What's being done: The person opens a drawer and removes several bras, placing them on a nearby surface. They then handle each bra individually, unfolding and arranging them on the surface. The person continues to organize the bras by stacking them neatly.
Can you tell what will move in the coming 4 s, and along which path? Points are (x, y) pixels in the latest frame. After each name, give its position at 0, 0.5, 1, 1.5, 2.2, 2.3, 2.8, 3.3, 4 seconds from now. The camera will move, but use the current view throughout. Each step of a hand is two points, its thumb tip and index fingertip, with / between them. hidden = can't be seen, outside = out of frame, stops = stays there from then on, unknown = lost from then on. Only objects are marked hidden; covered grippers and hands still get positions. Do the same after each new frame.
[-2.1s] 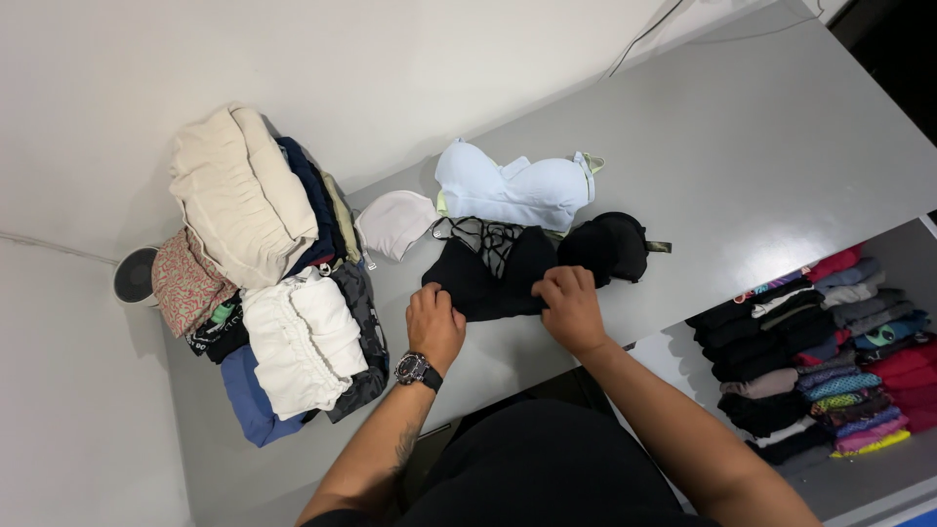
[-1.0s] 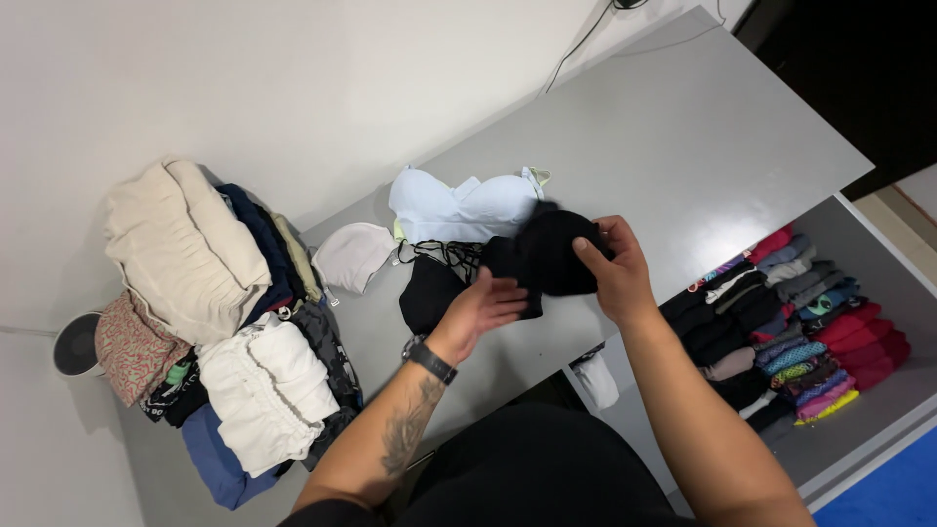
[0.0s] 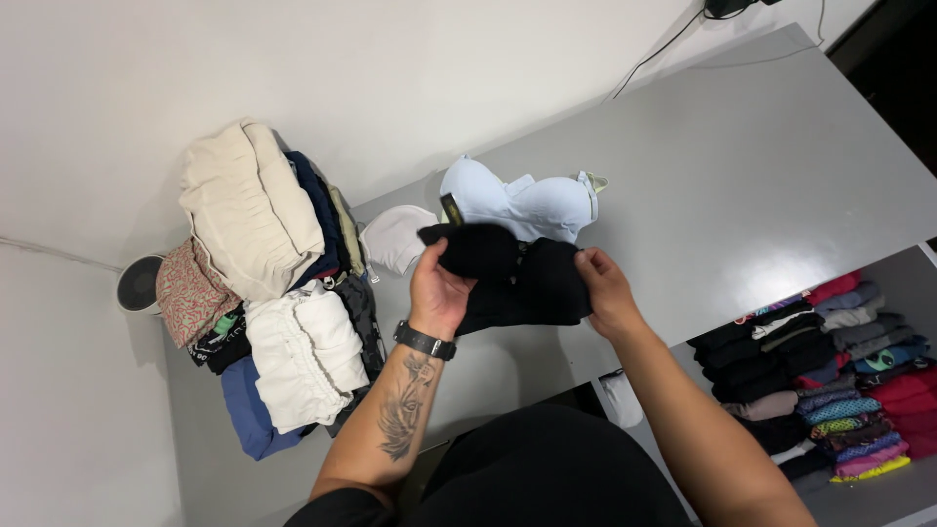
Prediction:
black padded bra: (517, 263) (499, 260) (523, 279) (525, 279) (544, 254) (543, 261) (515, 290) (519, 290) (519, 277)
left hand: (443, 235)/(453, 232) (474, 238)/(474, 233) (490, 245)/(494, 267) (502, 246)/(511, 253) (533, 300)/(525, 283) (525, 303)/(522, 297) (487, 263)/(499, 273) (486, 263)/(494, 274) (487, 258)/(488, 257)
right hand: (578, 256)/(577, 262) (538, 266)/(563, 227) (548, 225)/(527, 235) (557, 229)/(536, 244) (554, 250)/(549, 263) (569, 241)/(554, 258) (534, 272)/(535, 301) (519, 314)/(523, 293) (523, 309)/(531, 285)

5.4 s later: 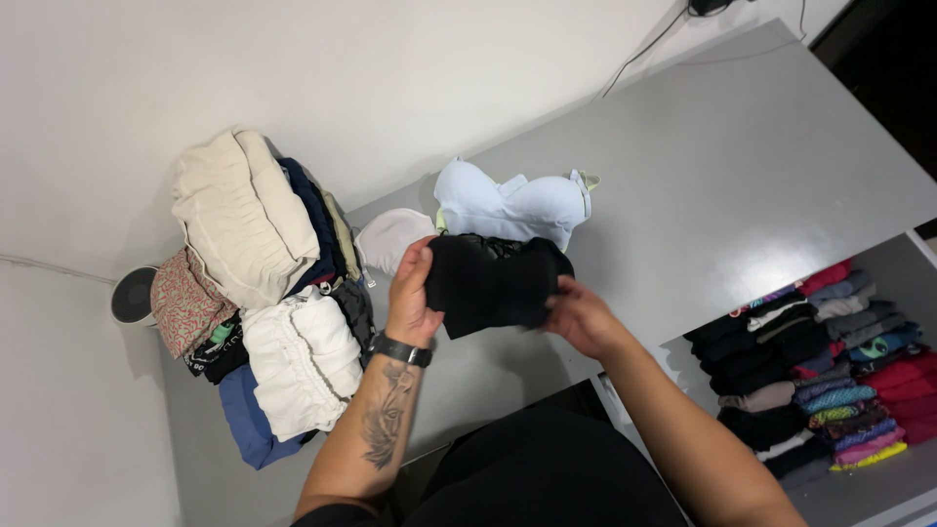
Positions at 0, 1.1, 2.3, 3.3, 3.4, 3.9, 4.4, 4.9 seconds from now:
black padded bra: (495, 284) (501, 291) (479, 289) (541, 265) stops
pale pinkish-white bra: (392, 237) (392, 237) (391, 216) (493, 240) (492, 240) (515, 238) (514, 281) (514, 274)
left hand: (428, 250)/(433, 240) (491, 315)/(480, 279) (414, 254)/(386, 231) (424, 234)/(415, 234) (417, 234)/(411, 235) (453, 272)/(443, 238) (504, 239)/(510, 242) (484, 230)/(492, 237)
right hand: (550, 303)/(549, 283) (521, 310)/(525, 266) (513, 280)/(520, 244) (556, 235)/(578, 202) (559, 256)/(575, 217) (570, 246)/(578, 209) (566, 259)/(559, 250) (555, 265)/(559, 237)

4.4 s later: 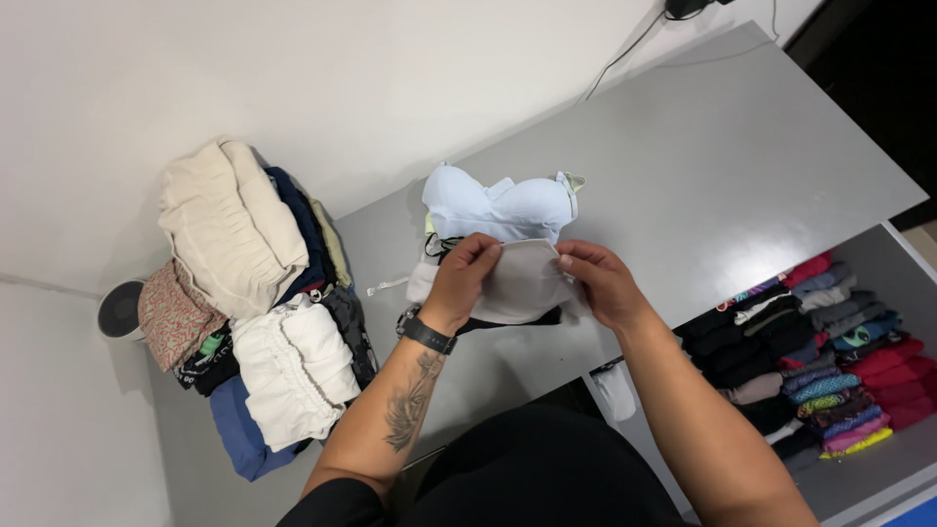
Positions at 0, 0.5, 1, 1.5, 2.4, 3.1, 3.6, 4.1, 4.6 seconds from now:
pale pinkish-white bra: (505, 283) (505, 276) (511, 286) (498, 307) (491, 311) (500, 312) stops
left hand: (495, 242)/(501, 244) (475, 234)/(482, 241) (503, 257)/(508, 270) (515, 310)/(510, 311) (495, 282)/(498, 276) (517, 310)/(520, 304) (513, 302)/(516, 304) (518, 303)/(518, 299) (519, 302)/(519, 296)
right hand: (555, 259)/(548, 251) (544, 266)/(548, 238) (572, 242)/(559, 234) (690, 191)/(664, 199) (838, 193)/(839, 180) (544, 278)/(532, 297) (530, 303)/(521, 294) (533, 301)/(529, 299) (535, 303)/(533, 303)

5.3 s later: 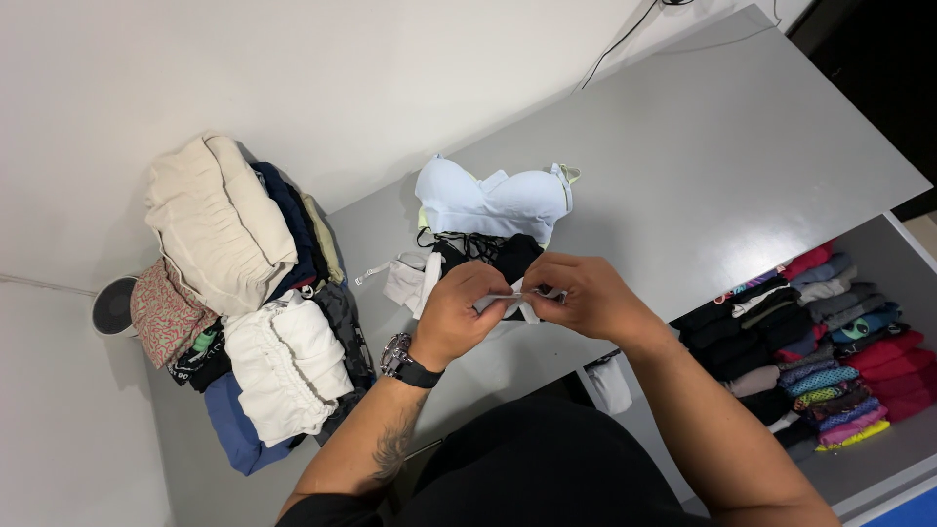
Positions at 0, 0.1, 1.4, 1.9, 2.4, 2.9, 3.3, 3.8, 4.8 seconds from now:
pale pinkish-white bra: (493, 303) (494, 302) (493, 282) (485, 280) (496, 288) (508, 291) (509, 274) (517, 284) (501, 293)
left hand: (509, 292)/(511, 291) (509, 291)/(511, 289) (425, 272)/(432, 256) (414, 286)/(411, 284) (471, 272)/(476, 262) (493, 295)/(490, 275) (485, 263)/(485, 255) (492, 278)/(486, 278) (472, 271)/(467, 269)
right hand: (529, 294)/(523, 292) (528, 293)/(524, 292) (564, 255)/(568, 246) (543, 261)/(537, 244) (487, 259)/(478, 243) (506, 260)/(501, 251) (510, 244)/(519, 249) (543, 220)/(541, 251) (499, 248)/(499, 248)

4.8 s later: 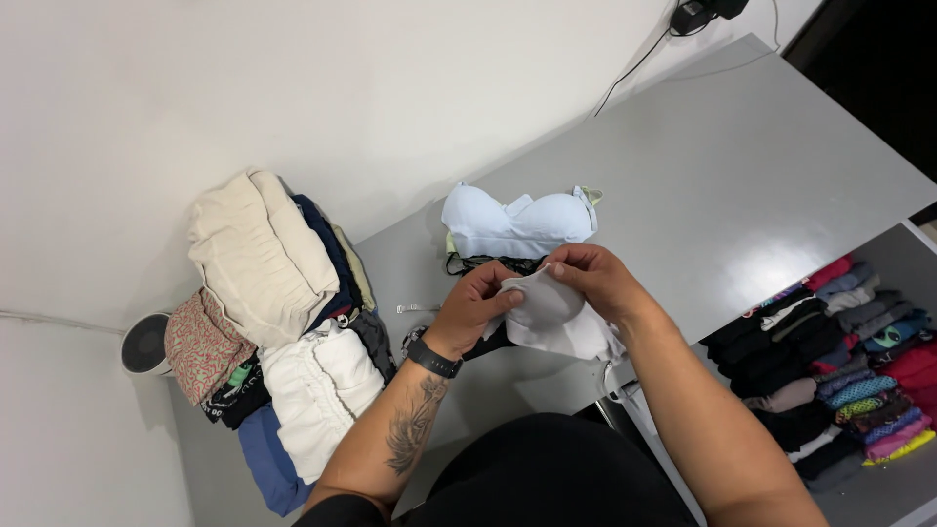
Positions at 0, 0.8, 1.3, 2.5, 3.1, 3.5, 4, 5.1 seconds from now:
pale pinkish-white bra: (552, 315) (569, 286) (551, 312) (544, 324) (541, 322) (544, 325) (545, 330) (534, 311)
left hand: (524, 294)/(518, 292) (436, 280)/(441, 263) (389, 234)/(400, 220) (496, 281)/(494, 222) (476, 274)/(472, 234) (497, 285)/(490, 277) (518, 264)/(519, 265) (493, 257)/(495, 254)
right hand: (546, 270)/(544, 270) (596, 236)/(587, 243) (559, 279)/(565, 286) (528, 304)/(527, 305) (535, 297)/(536, 298) (529, 300)/(528, 298) (531, 307)/(528, 303) (530, 267)/(532, 249)

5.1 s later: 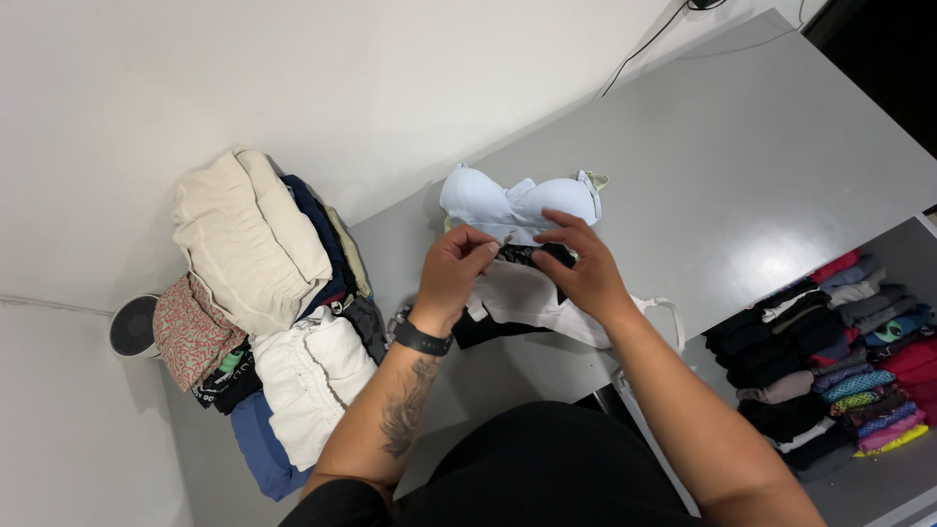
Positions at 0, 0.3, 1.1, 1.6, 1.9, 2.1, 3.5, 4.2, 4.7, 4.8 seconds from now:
left hand: (495, 246)/(497, 243) (516, 250)/(521, 249) (521, 252)/(526, 243) (523, 254)/(523, 246) (518, 253)/(519, 246) (513, 251)/(513, 245) (513, 255)/(516, 250) (515, 261)/(518, 259) stops
right hand: (533, 257)/(535, 239) (520, 248)/(523, 240) (530, 259)/(533, 256) (532, 259)/(530, 256) (528, 261)/(525, 256) (526, 260)/(524, 255) (520, 262)/(527, 244) (527, 268)/(534, 252) (521, 271)/(529, 260) (525, 277)/(521, 267)

